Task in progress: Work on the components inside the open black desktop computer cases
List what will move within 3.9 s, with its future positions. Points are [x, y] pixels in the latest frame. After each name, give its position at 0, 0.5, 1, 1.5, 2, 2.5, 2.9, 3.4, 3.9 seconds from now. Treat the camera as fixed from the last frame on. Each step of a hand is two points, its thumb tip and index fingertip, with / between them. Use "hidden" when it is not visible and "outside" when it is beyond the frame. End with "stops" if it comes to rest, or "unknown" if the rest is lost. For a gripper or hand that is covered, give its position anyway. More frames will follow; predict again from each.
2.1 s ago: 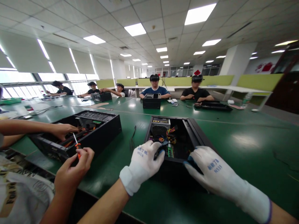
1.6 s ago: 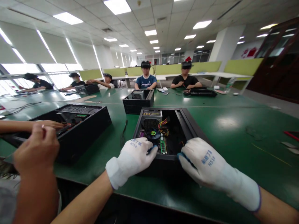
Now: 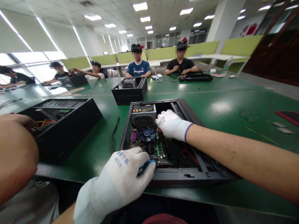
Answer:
dark blue CPU cooler fan: [147, 133] [146, 133] [158, 127] hidden hidden hidden hidden hidden hidden
left hand: [152, 161]/[144, 171] [152, 161]/[144, 170] [151, 161]/[145, 170] [148, 146]/[149, 144] [147, 143]/[151, 133] [151, 140]/[151, 134] [151, 140]/[151, 134] [151, 139]/[150, 134] [149, 143]/[149, 132]
right hand: [163, 131]/[160, 126] [153, 141]/[152, 139] [164, 140]/[164, 137] [168, 141]/[165, 137] [166, 139]/[164, 134] stops

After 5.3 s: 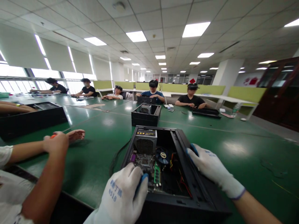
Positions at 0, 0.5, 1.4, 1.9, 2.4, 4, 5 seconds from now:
black computer case with green RAM: [164, 171] [110, 154] [84, 138] stops
black computer case with red expansion card: [146, 115] [146, 115] [146, 115] [146, 116] [150, 124] [183, 177] [188, 181]
left hand: [144, 179]/[142, 187] [127, 182]/[130, 178] [152, 157]/[150, 151] [149, 155]/[149, 154] [149, 154]/[149, 154] [171, 199]/[161, 212] [169, 197]/[162, 211]
right hand: [189, 150]/[187, 148] [139, 135]/[142, 134] [150, 127]/[154, 120] [149, 119]/[150, 116] [151, 128]/[156, 125] unknown

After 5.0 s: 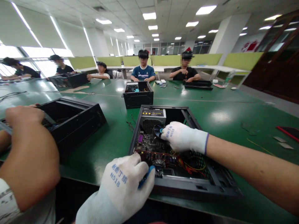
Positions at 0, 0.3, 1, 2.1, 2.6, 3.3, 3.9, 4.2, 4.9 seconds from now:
dark blue CPU cooler fan: [160, 131] [171, 131] [171, 130] [170, 129] [172, 128] hidden hidden hidden hidden
left hand: [150, 167]/[142, 180] [151, 167]/[142, 179] [150, 167]/[142, 180] [150, 166]/[142, 179] [149, 167]/[143, 178] [160, 141]/[159, 136] [154, 146]/[156, 139] stops
right hand: [170, 144]/[167, 142] [179, 141]/[178, 141] [176, 133]/[176, 131] [175, 130]/[174, 128] [170, 128]/[173, 126] [174, 134]/[174, 130] [175, 134]/[177, 133] stops

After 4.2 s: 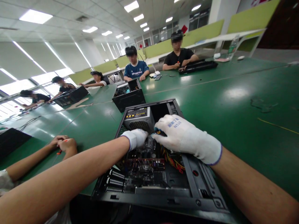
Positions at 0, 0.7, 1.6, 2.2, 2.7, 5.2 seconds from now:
left hand: [146, 146]/[146, 140] [146, 146]/[147, 141] [145, 147]/[147, 141] [145, 148]/[147, 141] [145, 147]/[148, 140] [128, 149]/[132, 149]

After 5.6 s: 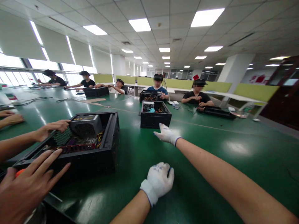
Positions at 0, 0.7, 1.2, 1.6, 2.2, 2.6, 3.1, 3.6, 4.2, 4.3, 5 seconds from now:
black computer case with green motherboard: [156, 114] [155, 114] [157, 121] [167, 137] [192, 171] [206, 203] [216, 216] outside stops
teal CPU cooler fan: [152, 110] [152, 110] [152, 110] [152, 110] [152, 110] [152, 110] [152, 110] [169, 130] [193, 157] [191, 155] [185, 147]
left hand: [171, 169]/[169, 171] [168, 174]/[166, 168] [152, 169]/[154, 172] [170, 167]/[172, 171] [184, 202]/[179, 197] outside outside outside outside outside outside
right hand: [154, 132]/[160, 124] [161, 118]/[162, 114] [162, 124]/[165, 120] [174, 147]/[180, 143] [225, 219]/[229, 211] outside outside unknown

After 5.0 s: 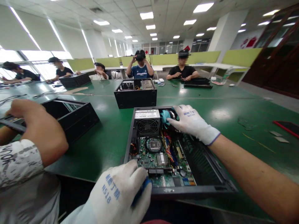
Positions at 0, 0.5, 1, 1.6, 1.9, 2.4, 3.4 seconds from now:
left hand: [146, 179]/[145, 182] [156, 144]/[157, 137] [153, 149]/[156, 139] [156, 147]/[158, 138] [156, 147]/[159, 139] [156, 147]/[158, 139] [151, 140]/[154, 137]

